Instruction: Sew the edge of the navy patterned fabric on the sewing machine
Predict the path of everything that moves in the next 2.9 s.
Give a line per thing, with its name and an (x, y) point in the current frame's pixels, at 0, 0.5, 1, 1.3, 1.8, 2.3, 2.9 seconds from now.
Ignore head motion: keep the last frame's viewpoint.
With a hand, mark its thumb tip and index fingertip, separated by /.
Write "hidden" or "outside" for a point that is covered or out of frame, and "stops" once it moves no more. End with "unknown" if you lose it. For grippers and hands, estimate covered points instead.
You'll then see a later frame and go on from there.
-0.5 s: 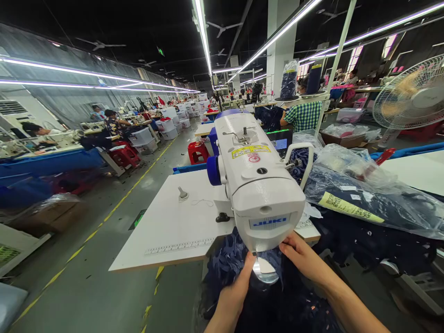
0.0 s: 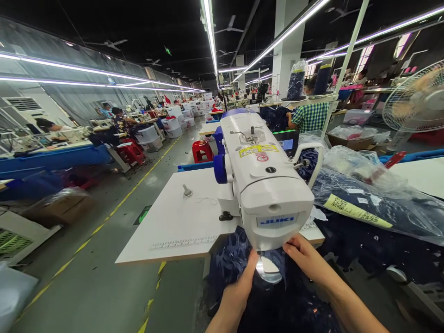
navy patterned fabric: (255, 280) (255, 281) (255, 281) (254, 283) (249, 296) (251, 300) (257, 310)
left hand: (254, 252)/(243, 239) (251, 252)/(247, 238) (253, 250)/(251, 243) (250, 251)/(251, 250) (228, 258)/(241, 255) (237, 262)/(243, 262) (235, 263)/(234, 283)
right hand: (283, 244)/(281, 243) (282, 244)/(282, 244) (281, 243)/(276, 241) (280, 244)/(273, 236) (278, 245)/(272, 234) (283, 251)/(280, 249) (346, 316)/(336, 313)

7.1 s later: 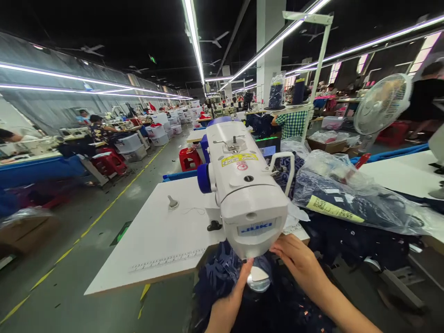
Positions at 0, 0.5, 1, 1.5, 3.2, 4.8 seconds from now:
right hand: (276, 250)/(268, 250) (268, 256)/(263, 257) (269, 260)/(263, 262) (271, 258)/(262, 255) (269, 247)/(269, 248) (270, 249)/(270, 252)

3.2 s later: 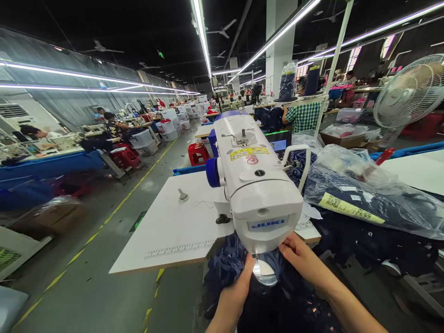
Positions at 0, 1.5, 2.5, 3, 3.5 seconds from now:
navy patterned fabric: (251, 282) (255, 282) (247, 292) (252, 300) (264, 315)
left hand: (250, 253)/(242, 239) (252, 252)/(247, 242) (231, 260)/(239, 260) unknown
right hand: (279, 244)/(279, 244) (279, 245)/(279, 248) (276, 247)/(271, 246) (284, 264)/(284, 265) (329, 304)/(324, 301)

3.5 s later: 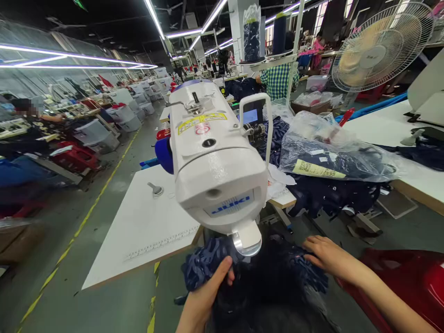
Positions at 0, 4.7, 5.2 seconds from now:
navy patterned fabric: (250, 281) (233, 261) (232, 259)
left hand: (231, 255)/(233, 278) (234, 242)/(239, 234) (224, 244)/(230, 232)
right hand: (303, 254)/(300, 253) (246, 226)/(242, 218) (246, 224)/(244, 220)

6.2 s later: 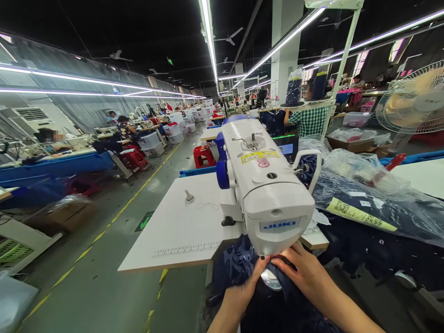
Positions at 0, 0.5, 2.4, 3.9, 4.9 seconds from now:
right hand: (277, 259)/(273, 256) (285, 262)/(271, 257) (285, 250)/(282, 247) (286, 247)/(286, 248) (286, 249)/(285, 251)

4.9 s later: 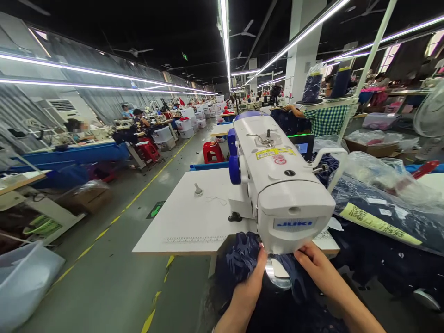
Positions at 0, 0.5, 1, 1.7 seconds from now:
right hand: (293, 249)/(293, 251) (293, 249)/(286, 245) (290, 249)/(289, 251) (293, 255)/(292, 257)

